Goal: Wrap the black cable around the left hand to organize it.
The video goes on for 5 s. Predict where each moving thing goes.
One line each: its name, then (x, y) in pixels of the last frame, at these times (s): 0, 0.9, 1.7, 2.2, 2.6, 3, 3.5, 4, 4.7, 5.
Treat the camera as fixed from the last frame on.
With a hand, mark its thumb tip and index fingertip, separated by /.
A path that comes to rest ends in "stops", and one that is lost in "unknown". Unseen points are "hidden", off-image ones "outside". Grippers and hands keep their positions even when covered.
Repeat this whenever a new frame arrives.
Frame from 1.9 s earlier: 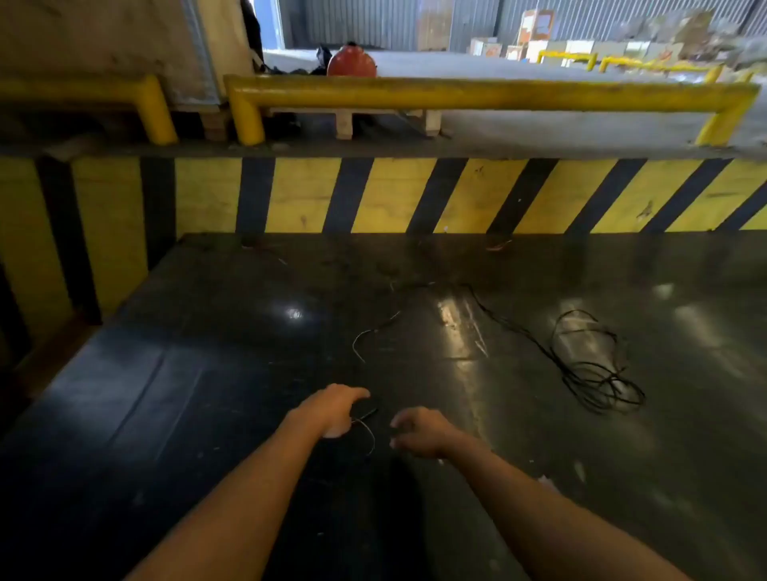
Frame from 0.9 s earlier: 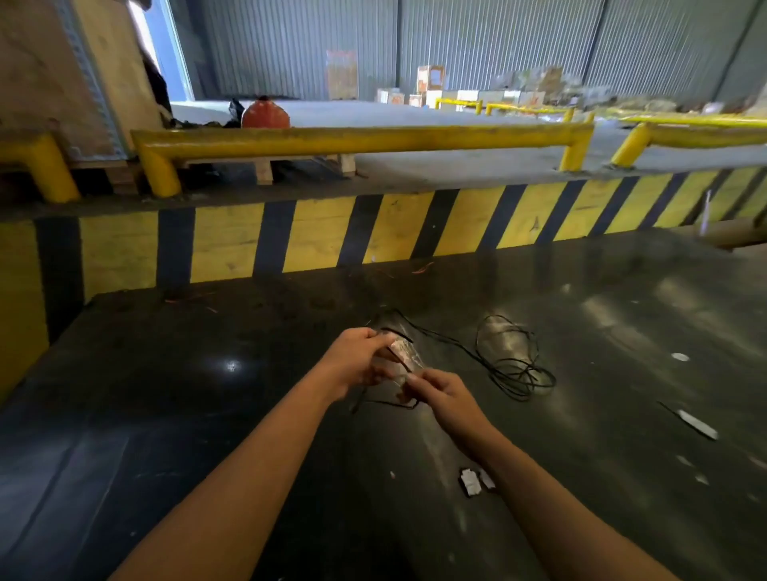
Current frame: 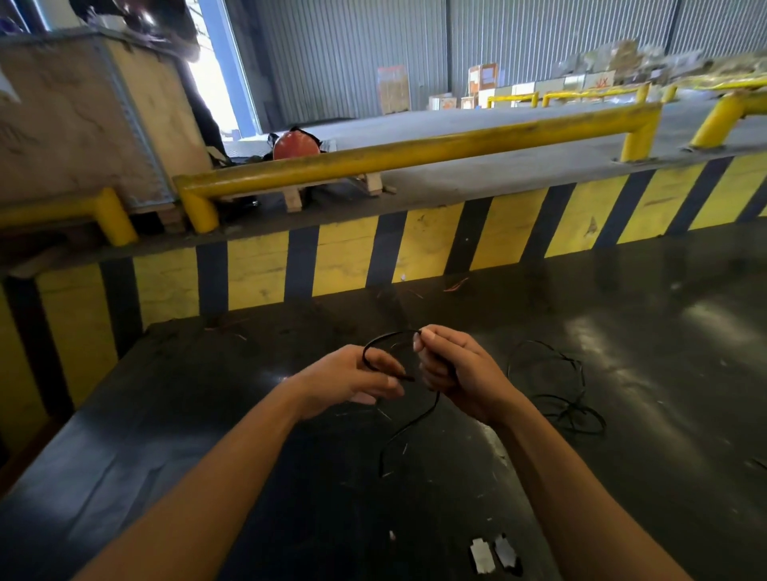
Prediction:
black cable: (413, 365) (414, 368) (391, 324) (327, 317) (374, 341) (363, 305) (372, 238) (382, 360) (388, 344) (387, 284)
left hand: (394, 381)/(406, 372) (360, 344)/(375, 340) (371, 335)/(383, 349) (344, 274)/(360, 260) (387, 292)/(432, 299) (380, 272)/(393, 270) (357, 185)/(394, 174) (406, 329)/(427, 341) (405, 321)/(417, 337) (384, 232)/(433, 232)
right hand: (421, 332)/(414, 351) (416, 351)/(413, 356) (419, 297)/(415, 300) (377, 373)/(380, 392) (432, 286)/(432, 302) (411, 322)/(418, 340) (393, 341)/(393, 354) (441, 265)/(446, 269) (437, 283)/(439, 283) (430, 299)/(423, 322)

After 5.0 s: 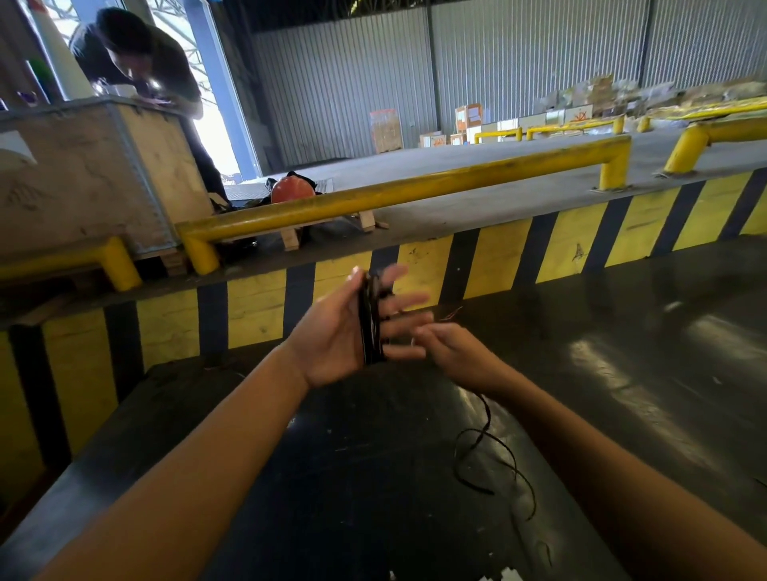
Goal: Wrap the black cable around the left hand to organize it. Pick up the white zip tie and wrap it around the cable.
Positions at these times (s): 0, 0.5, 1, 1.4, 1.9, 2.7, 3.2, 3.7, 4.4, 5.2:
black cable: (370, 319) (369, 342) (356, 275) (353, 377) (313, 264) (346, 320) (356, 380) (340, 358) (374, 412) (381, 557)
left hand: (364, 272)/(409, 270) (388, 322)/(382, 348) (345, 231)/(383, 227) (385, 338)/(401, 364) (300, 222)/(338, 218) (341, 274)/(376, 269) (376, 325)/(423, 350) (349, 309)/(379, 319) (396, 344)/(380, 390) (403, 505)/(407, 512)
right hand: (412, 331)/(407, 353) (413, 324)/(416, 328) (373, 375)/(378, 404) (397, 304)/(408, 321) (376, 333)/(378, 367) (348, 414)/(352, 439) (406, 310)/(412, 313) (362, 402)/(365, 407) (404, 373)/(394, 379) (502, 550)/(511, 550)

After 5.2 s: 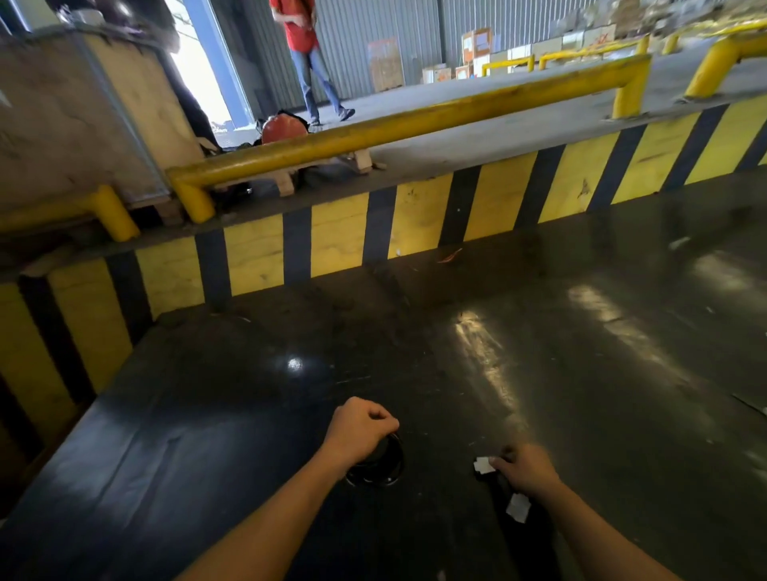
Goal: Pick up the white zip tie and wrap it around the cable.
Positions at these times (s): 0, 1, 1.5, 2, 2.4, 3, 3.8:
black cable: (376, 462) (383, 418) (377, 391) (380, 378) (377, 354) (377, 345) (388, 350)
white tie with black strap: (484, 465) (405, 355) (409, 336) (422, 277) (396, 296) (384, 290) (394, 291)
left hand: (396, 420)/(401, 425) (414, 374)/(418, 385) (410, 348)/(415, 358) (406, 331)/(413, 331) (389, 305)/(392, 283) (382, 298)/(394, 313) (390, 289)/(404, 307)
right hand: (489, 459)/(498, 459) (415, 359)/(407, 352) (416, 334)/(408, 334) (440, 272)/(432, 274) (406, 299)/(398, 294) (396, 303)/(402, 274) (397, 306)/(395, 305)

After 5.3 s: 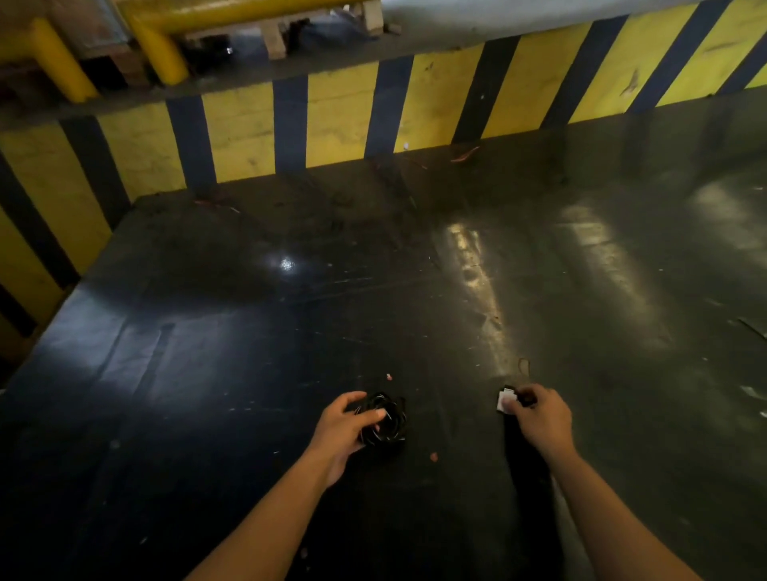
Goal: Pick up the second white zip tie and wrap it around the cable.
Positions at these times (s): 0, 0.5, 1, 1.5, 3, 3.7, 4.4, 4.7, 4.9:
black cable: (380, 420) (370, 395) (413, 334) (488, 257) (499, 185) (483, 192) (459, 167) (438, 159) (422, 148)
white tie with black strap: (508, 400) (437, 400) (413, 322) (502, 175) (540, 44) (521, 57) (557, 2) (487, 38) (453, 69)
left hand: (382, 413)/(372, 393) (378, 379)/(386, 364) (428, 292)/(435, 309) (503, 214)/(518, 215) (514, 115)/(534, 145) (509, 131)/(523, 154) (471, 109)/(469, 140) (462, 90)/(468, 118) (444, 69)/(448, 63)
right hand: (506, 401)/(513, 396) (453, 391)/(446, 385) (434, 298)/(433, 300) (520, 171)/(514, 171) (530, 124)/(510, 115) (520, 131)/(503, 135) (570, 50)/(600, 8) (508, 95)/(492, 105) (484, 115)/(495, 122)

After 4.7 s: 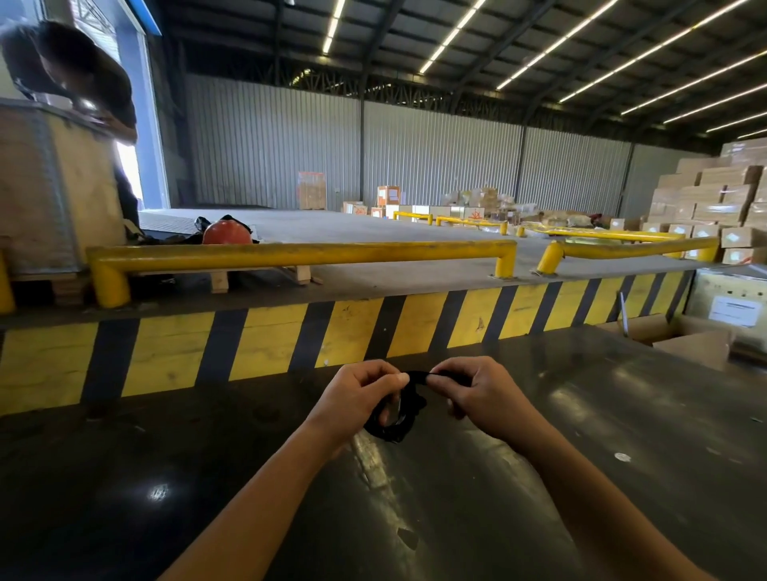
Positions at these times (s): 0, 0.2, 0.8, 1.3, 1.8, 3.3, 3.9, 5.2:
black cable: (394, 411) (381, 401) (414, 383) (413, 379) (418, 389) (426, 412) (418, 446) (359, 574)
white tie with black strap: (429, 377) (415, 385) (437, 375) (439, 387) (439, 391) (454, 411) (443, 433) (391, 565)
left hand: (405, 374)/(409, 388) (393, 361)/(391, 353) (407, 389)/(405, 367) (413, 375)/(407, 352) (421, 378)/(413, 359) (430, 416)/(424, 343) (423, 445)/(435, 375) (348, 580)/(342, 580)
right hand: (428, 376)/(420, 379) (416, 384)/(422, 387) (428, 368)/(433, 373) (426, 373)/(435, 372) (428, 383)/(434, 386) (458, 422)/(447, 403) (437, 439)/(439, 434) (384, 567)/(389, 552)

